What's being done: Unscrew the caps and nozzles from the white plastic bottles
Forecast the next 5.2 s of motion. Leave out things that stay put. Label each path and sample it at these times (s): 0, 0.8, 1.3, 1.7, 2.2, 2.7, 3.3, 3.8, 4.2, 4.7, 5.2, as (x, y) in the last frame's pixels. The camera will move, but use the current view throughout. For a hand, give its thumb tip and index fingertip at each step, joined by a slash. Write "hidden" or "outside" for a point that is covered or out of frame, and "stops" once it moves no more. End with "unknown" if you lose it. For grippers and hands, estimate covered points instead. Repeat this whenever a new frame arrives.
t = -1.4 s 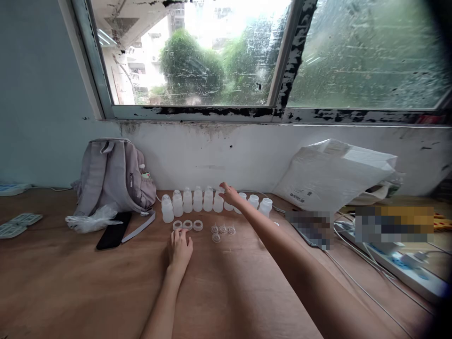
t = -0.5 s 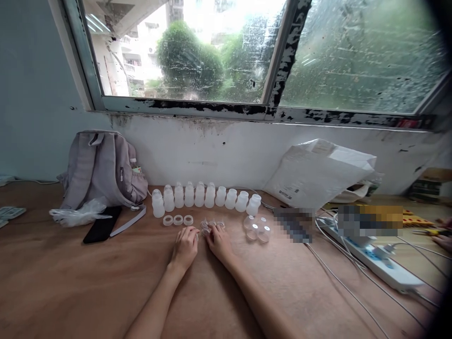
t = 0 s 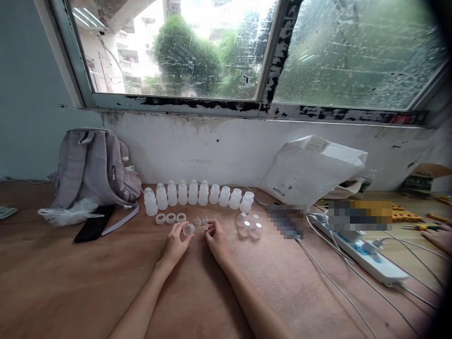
white screw collar ring: (188, 230) (197, 232) (196, 232) (195, 233) (194, 234) (195, 235) (195, 236) (194, 234) (193, 233) (188, 236) (187, 239)
clear silicone nozzle: (206, 232) (200, 231) (197, 232) (195, 232) (195, 234) (196, 237) (195, 238) (194, 236) (193, 235) (190, 237) (188, 240)
left hand: (191, 234)/(190, 223) (195, 239)/(198, 227) (197, 239)/(198, 227) (191, 235)/(194, 228) (192, 238)/(194, 232) (194, 234)/(195, 235) (194, 234)/(193, 236) (192, 238)/(194, 235) (192, 232)/(192, 231) (184, 226)/(192, 232) (185, 226)/(189, 238)
right hand: (208, 231)/(207, 224) (202, 230)/(203, 225) (200, 231)/(199, 228) (196, 236)/(196, 229) (197, 237)/(197, 233) (197, 232)/(196, 235) (198, 234)/(196, 236) (199, 237)/(197, 237) (195, 234)/(194, 231) (195, 235)/(196, 244) (189, 239)/(192, 249)

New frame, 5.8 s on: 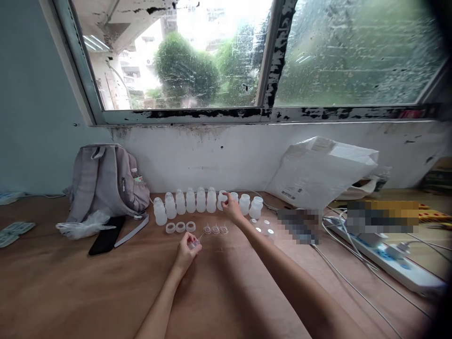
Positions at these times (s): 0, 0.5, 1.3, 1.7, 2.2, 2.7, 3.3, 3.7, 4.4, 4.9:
white plastic bottle: (222, 201) (222, 204) (223, 249) (221, 243) (220, 248) (219, 250) (210, 261) (215, 270) (219, 268) (221, 254)
white screw collar ring: (193, 244) (197, 238) (200, 239) (201, 237) (207, 242) (208, 242) (213, 240) (222, 250) (226, 250) (229, 244)
clear silicone nozzle: (193, 244) (196, 238) (195, 238) (197, 237) (203, 240) (204, 238) (214, 232) (226, 243) (229, 244) (232, 240)
left hand: (202, 243)/(194, 242) (197, 237)/(199, 231) (196, 236)/(197, 236) (197, 235)/(199, 235) (205, 240)/(206, 237) (205, 240)/(204, 233) (207, 239)/(215, 241) (215, 245)/(227, 253) (217, 246)/(227, 252) (228, 259)/(223, 250)
right hand: (224, 202)/(222, 194) (224, 201)/(223, 200) (219, 246)/(221, 231) (219, 252)/(220, 230) (218, 259)/(216, 237) (216, 261)/(213, 244) (226, 242)/(220, 236) (228, 250)/(220, 241) (227, 241)/(222, 245) (229, 241)/(225, 242)

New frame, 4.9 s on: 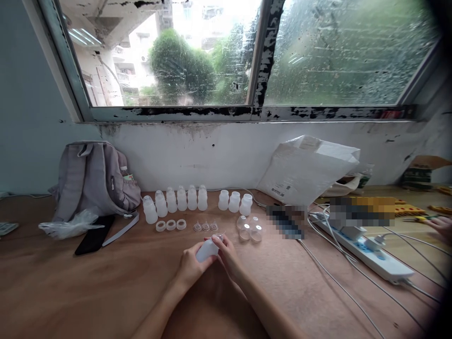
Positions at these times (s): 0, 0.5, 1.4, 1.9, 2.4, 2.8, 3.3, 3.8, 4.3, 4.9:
white plastic bottle: (206, 250) (212, 269) (214, 259) (206, 248) (202, 243) (200, 246) (202, 248) (205, 260) (205, 266) (206, 262)
white screw collar ring: (215, 241) (221, 247) (222, 244) (212, 238) (210, 233) (211, 238) (215, 240) (222, 258) (222, 266) (221, 259)
clear silicone nozzle: (219, 236) (224, 241) (224, 241) (215, 232) (215, 228) (217, 234) (220, 237) (229, 258) (229, 266) (228, 259)
clear dome cap: (244, 234) (244, 234) (244, 234) (245, 231) (240, 233) (228, 231) (224, 236) (231, 258) (230, 266) (229, 259)
left hand: (214, 255)/(211, 246) (219, 270)/(221, 267) (217, 265)/(215, 248) (212, 254)/(205, 238) (207, 248)/(201, 234) (204, 246)/(202, 239) (206, 248)/(205, 241) (211, 263)/(212, 252) (202, 250)/(209, 257) (204, 250)/(209, 251)
right hand: (215, 238)/(213, 239) (215, 243)/(211, 238) (213, 241)/(214, 242) (240, 225)/(243, 221) (234, 231)/(237, 227) (235, 229)/(233, 223) (225, 234)/(224, 230) (230, 229)/(227, 246) (222, 236)/(218, 252) (226, 232)/(220, 243)

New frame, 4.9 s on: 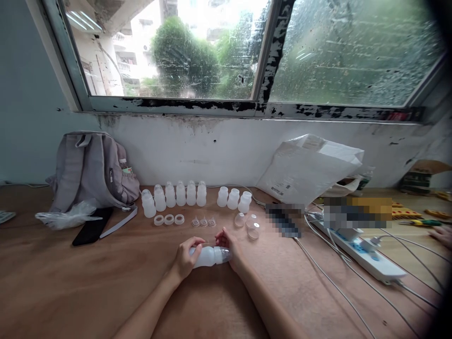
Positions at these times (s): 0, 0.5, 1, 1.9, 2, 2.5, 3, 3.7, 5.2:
white plastic bottle: (203, 256) (198, 242) (215, 199) (212, 195) stops
white screw collar ring: (218, 254) (210, 236) (219, 189) (212, 187) stops
clear silicone nozzle: (225, 254) (215, 234) (221, 185) (213, 183) stops
clear dome cap: (226, 254) (216, 234) (221, 185) (213, 183) stops
white screw collar ring: (179, 219) (179, 219) (179, 219) (179, 219) (179, 219) (179, 219) (181, 225) (202, 233) (204, 234)
clear silicone nozzle: (212, 222) (212, 222) (212, 222) (212, 222) (212, 222) (213, 223) (219, 231) (208, 231) (206, 233)
left hand: (202, 245)/(206, 246) (192, 237)/(196, 235) (186, 234)/(189, 226) (185, 235)/(187, 226) (187, 236)/(187, 226) (187, 230)/(185, 218) (184, 230)/(184, 226) (201, 232)/(204, 234) (205, 237)/(204, 230)
right hand: (224, 228)/(218, 238) (216, 232)/(214, 233) (218, 187)/(221, 183) (216, 188)/(218, 181) (219, 198)/(218, 192) (215, 229)/(211, 222) (221, 231)/(216, 225) (213, 235)/(210, 226) (210, 239)/(209, 224)

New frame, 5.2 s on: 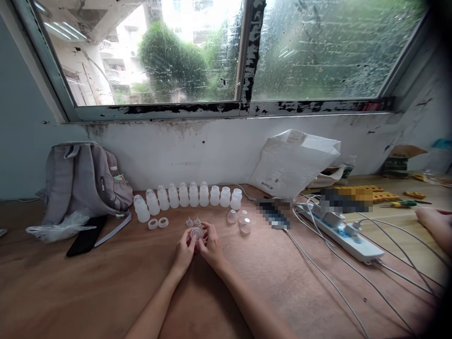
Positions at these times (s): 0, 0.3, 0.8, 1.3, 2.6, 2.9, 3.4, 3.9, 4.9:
clear silicone nozzle: (198, 233) (197, 233) (197, 233) (194, 234) (195, 241) (195, 241) (197, 241) (200, 241) (196, 242)
left hand: (197, 236)/(197, 230) (197, 242)/(198, 229) (195, 242)/(198, 230) (193, 239)/(194, 231) (193, 236)/(194, 239) (193, 236)/(194, 239) (196, 238)/(198, 238) (198, 242)/(201, 239) (195, 238)/(196, 238)
right hand: (202, 238)/(201, 224) (201, 240)/(197, 229) (201, 240)/(197, 232) (199, 237)/(196, 234) (197, 235)/(195, 236) (196, 235)/(195, 237) (198, 238)/(199, 237) (202, 238)/(203, 237) (198, 237)/(197, 239)

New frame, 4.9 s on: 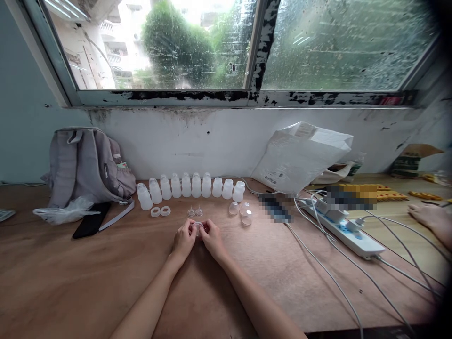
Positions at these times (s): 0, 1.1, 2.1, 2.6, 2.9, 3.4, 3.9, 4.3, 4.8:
white plastic bottle: (218, 187) (218, 187) (214, 189) (205, 213) (205, 225) (209, 219) (205, 227) stops
white screw collar ring: (198, 228) (197, 231) (184, 218) (185, 217) (186, 218) (190, 218) (193, 222) stops
clear silicone nozzle: (198, 230) (198, 232) (182, 218) (184, 217) (185, 217) (189, 217) (189, 220) stops
left hand: (196, 227)/(198, 227) (197, 223)/(199, 227) (182, 215)/(183, 213) (185, 216)/(185, 214) (184, 216)/(184, 215) (185, 214)/(188, 217) (190, 218)/(192, 221) (191, 218)/(191, 223) (191, 219)/(192, 219)
right hand: (199, 226)/(199, 228) (203, 220)/(202, 226) (216, 187)/(217, 186) (210, 205)/(210, 205) (207, 219)/(206, 212) (208, 226)/(211, 208) (206, 234)/(204, 217) stops

